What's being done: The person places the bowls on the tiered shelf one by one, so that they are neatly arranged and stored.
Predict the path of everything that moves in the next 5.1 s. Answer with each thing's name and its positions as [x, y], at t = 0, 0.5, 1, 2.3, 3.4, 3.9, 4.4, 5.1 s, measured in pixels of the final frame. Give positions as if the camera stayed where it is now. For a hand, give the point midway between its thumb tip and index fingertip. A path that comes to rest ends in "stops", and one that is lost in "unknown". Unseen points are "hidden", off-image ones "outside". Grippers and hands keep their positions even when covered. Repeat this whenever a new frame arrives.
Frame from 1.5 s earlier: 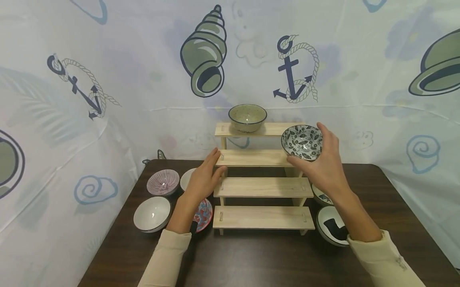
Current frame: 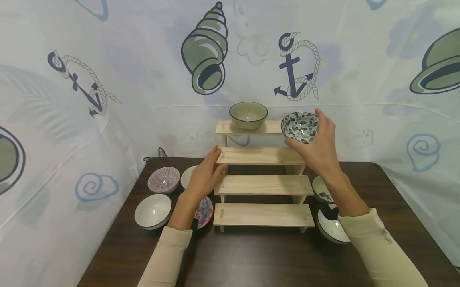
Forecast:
black floral patterned bowl with red outside: [300, 128] [298, 123] [296, 119] [290, 114] stops
right hand: [294, 124] [292, 118] [291, 114] [285, 108] [290, 115] [294, 126] [300, 135] [308, 154]

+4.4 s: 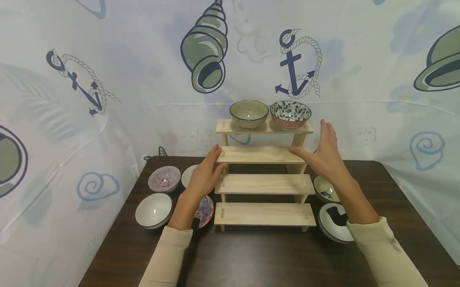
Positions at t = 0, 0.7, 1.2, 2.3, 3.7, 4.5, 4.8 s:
right hand: [301, 133] [309, 153] [319, 164] [341, 191] [330, 218] [329, 218] [333, 216]

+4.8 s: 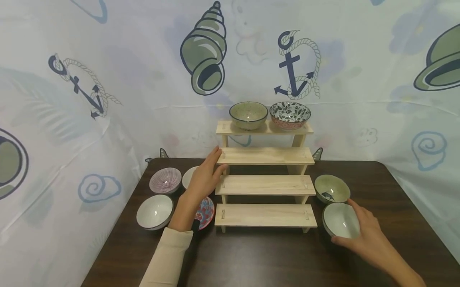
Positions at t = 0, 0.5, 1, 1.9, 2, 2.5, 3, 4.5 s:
white bowl with dark rim: [341, 222] [342, 220] [345, 216] [339, 206] [337, 204] [326, 197] [313, 191] [288, 177]
right hand: [334, 217] [333, 215] [334, 211] [329, 199] [328, 198] [314, 191] [302, 186] [278, 173]

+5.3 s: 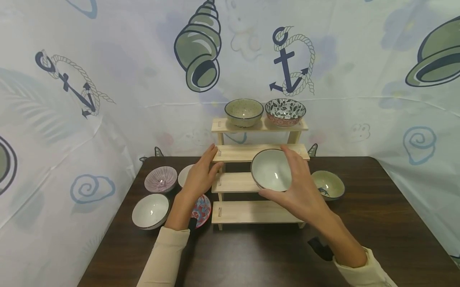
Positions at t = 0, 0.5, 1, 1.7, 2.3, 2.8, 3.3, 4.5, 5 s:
white bowl with dark rim: [272, 171] [265, 168] [261, 166] [255, 163] [250, 160] [246, 157] [244, 153] [244, 146] [244, 146]
right hand: [262, 166] [255, 164] [252, 163] [246, 160] [241, 156] [238, 153] [236, 149] [234, 144] [234, 142]

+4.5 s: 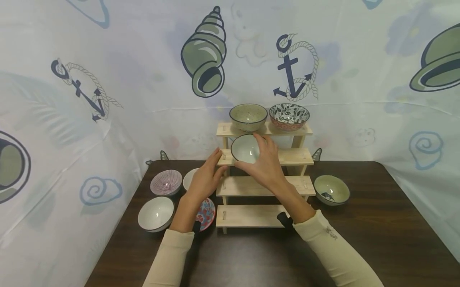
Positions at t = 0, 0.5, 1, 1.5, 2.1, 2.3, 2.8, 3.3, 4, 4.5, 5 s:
right hand: [239, 147] [239, 145] [243, 148] [258, 155] unknown

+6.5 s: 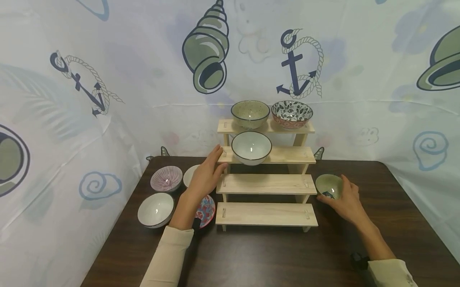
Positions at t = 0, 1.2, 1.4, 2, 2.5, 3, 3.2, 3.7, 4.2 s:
green bowl with fish motif: [331, 187] [347, 186] [350, 186] [351, 185] [348, 191] [348, 191] [348, 189] [340, 183] [333, 179]
right hand: [325, 185] [342, 182] [345, 180] [346, 180] [345, 182] [344, 182] [343, 181] [336, 175] [326, 169]

